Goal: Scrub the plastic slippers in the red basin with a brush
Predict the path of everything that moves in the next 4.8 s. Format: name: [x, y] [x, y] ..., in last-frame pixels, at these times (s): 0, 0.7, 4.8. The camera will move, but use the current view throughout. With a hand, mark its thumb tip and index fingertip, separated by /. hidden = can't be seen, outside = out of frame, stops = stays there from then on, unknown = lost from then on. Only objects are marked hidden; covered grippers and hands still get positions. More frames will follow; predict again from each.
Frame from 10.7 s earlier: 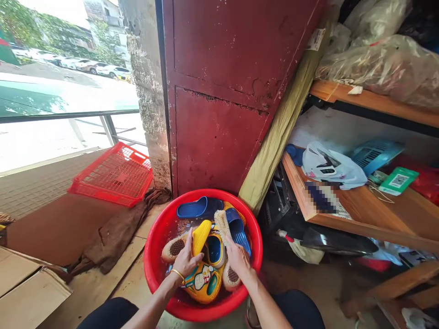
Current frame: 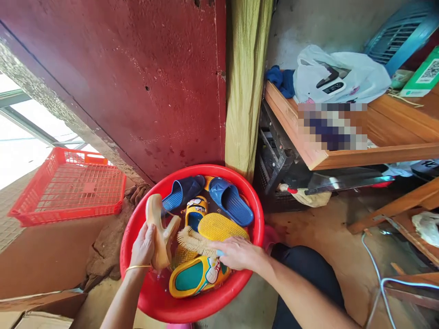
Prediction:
scrub brush with light blue handle: [199, 243] [203, 229] [201, 230]
plain yellow clog slipper: [223, 228] [223, 228] [189, 217]
beige slipper with brown tread: [160, 233] [171, 222] [158, 251]
left hand: [155, 224]/[156, 220] [179, 234]/[174, 221] [185, 222]/[185, 217]
right hand: [225, 259]/[210, 249] [221, 244]/[210, 229] [203, 237]/[196, 224]

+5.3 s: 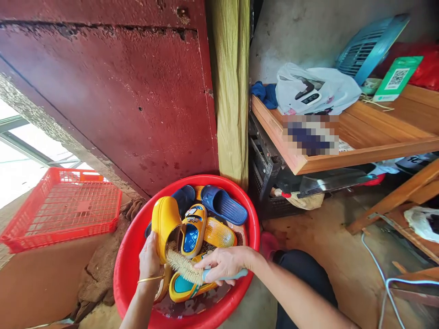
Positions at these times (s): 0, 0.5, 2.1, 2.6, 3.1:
scrub brush with light blue handle: [192, 271] [200, 252] [191, 236] [207, 217] [206, 206]
plain yellow clog slipper: [186, 231] [191, 231] [158, 236] stops
yellow and teal cartoon slipper: [191, 286] [191, 286] [194, 231] [192, 238] [189, 236]
right hand: [209, 285]/[191, 271] [224, 264]/[212, 261] [209, 259]/[200, 243] [217, 233]/[211, 220] [216, 232]/[209, 220]

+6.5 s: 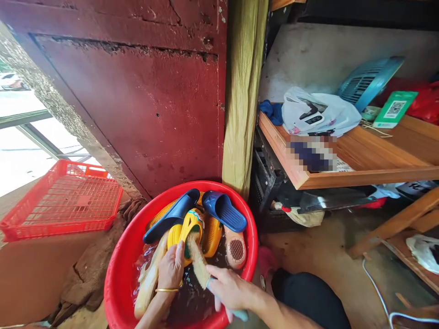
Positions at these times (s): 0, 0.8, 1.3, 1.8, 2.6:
scrub brush with light blue handle: [200, 267] [209, 249] [219, 267] [204, 248] [204, 252]
plain yellow clog slipper: [176, 238] [176, 238] [176, 238] [174, 255] [180, 281]
yellow and teal cartoon slipper: [192, 231] [201, 239] [199, 239] [199, 287] [199, 287]
left hand: [185, 244]/[186, 256] [201, 249]/[199, 262] [187, 263]/[189, 260] [180, 256]/[178, 252] [188, 266]/[197, 254]
right hand: [212, 284]/[202, 276] [211, 262]/[205, 261] [240, 285]/[224, 276] [218, 268]/[211, 265] [221, 274]/[211, 268]

